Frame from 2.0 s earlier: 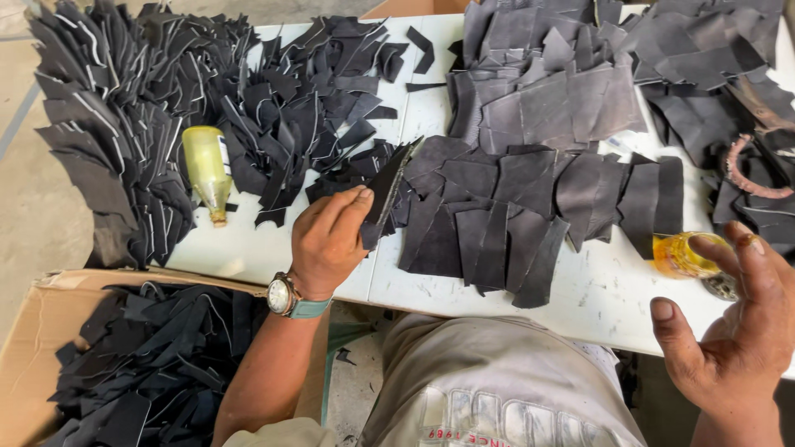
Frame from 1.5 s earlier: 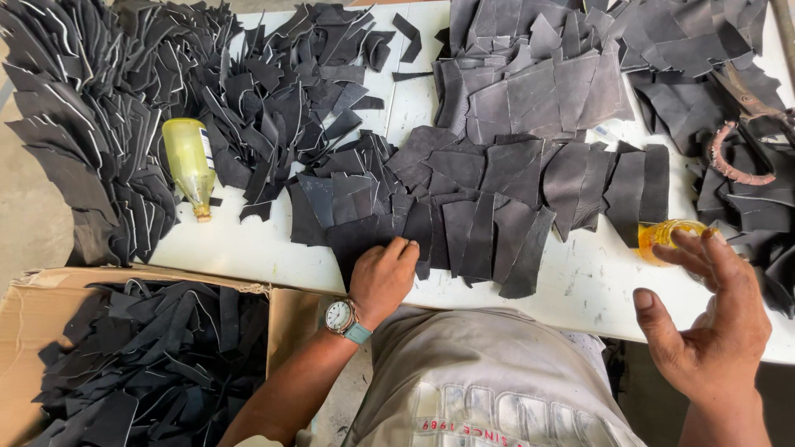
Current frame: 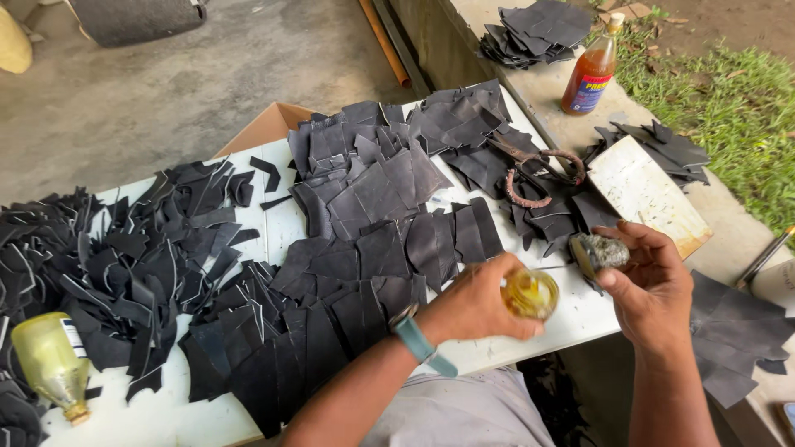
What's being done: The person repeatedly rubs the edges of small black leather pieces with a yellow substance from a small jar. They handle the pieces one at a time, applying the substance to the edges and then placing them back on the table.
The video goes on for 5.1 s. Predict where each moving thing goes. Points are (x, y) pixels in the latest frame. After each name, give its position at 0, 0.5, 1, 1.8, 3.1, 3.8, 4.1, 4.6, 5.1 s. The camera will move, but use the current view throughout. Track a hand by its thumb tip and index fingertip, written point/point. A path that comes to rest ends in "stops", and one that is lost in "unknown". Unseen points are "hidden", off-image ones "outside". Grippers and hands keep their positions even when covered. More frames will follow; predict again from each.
small jar of yellow glue: (529, 297) (500, 328) (486, 361) (470, 303) (440, 275) (494, 148) (455, 144) stops
glue-crusted dark jar lid: (598, 256) (548, 315) (519, 360) (490, 269) (453, 239) (500, 133) (461, 126) (456, 131) (456, 131)
left hand: (537, 331)/(520, 279) (494, 333)/(528, 310) (480, 357)/(526, 333) (465, 289)/(485, 256) (464, 284)/(433, 234) (484, 292)/(448, 239) (462, 281)/(430, 235) (442, 206)/(415, 167) (382, 155)/(372, 115)
right hand: (594, 274)/(613, 229) (564, 347)/(568, 310) (552, 392)/(546, 357) (487, 292)/(507, 284) (476, 300)/(479, 272) (487, 162)/(499, 109) (443, 155)/(466, 102) (438, 220)/(431, 206) (425, 266)/(401, 215)

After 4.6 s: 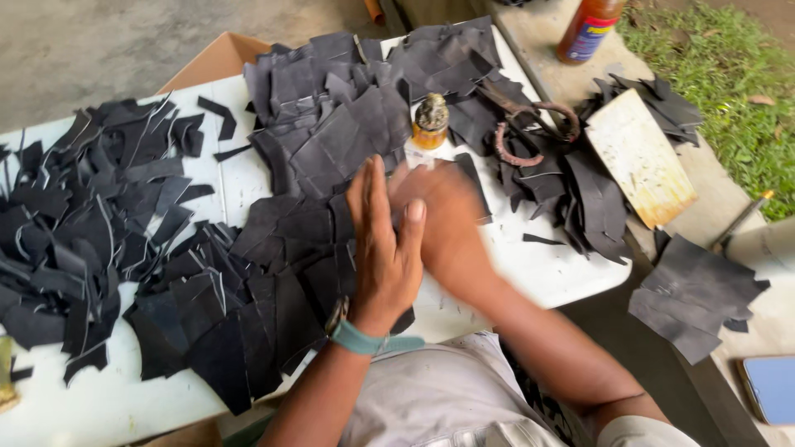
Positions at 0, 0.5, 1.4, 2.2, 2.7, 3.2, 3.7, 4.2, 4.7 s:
left hand: (417, 209)/(385, 163) (346, 155)/(332, 105) (433, 191)/(382, 151) (260, 203)/(282, 114) (266, 190)/(295, 110) (245, 204)/(237, 150) (246, 261)/(263, 181) (276, 234)/(323, 165) (203, 215)/(240, 145)
right hand: (413, 217)/(405, 201) (401, 283)/(372, 221) (393, 244)/(390, 179) (381, 332)/(363, 235) (380, 339)/(364, 227) (372, 329)/(338, 256) (333, 370)/(311, 258) (353, 322)/(346, 323) (373, 357)/(331, 321)

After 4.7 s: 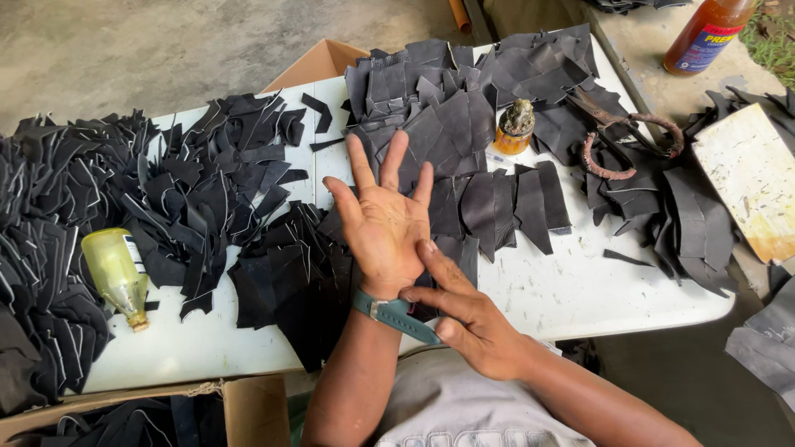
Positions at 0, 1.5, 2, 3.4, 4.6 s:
left hand: (319, 187)/(352, 134) (427, 199)/(441, 170) (481, 200)/(479, 180) (513, 226)/(512, 221) (521, 227)/(543, 227)
right hand: (443, 328)/(407, 294) (448, 196)/(451, 192) (495, 233)/(491, 194) (547, 253)/(521, 233) (634, 268)/(539, 214)

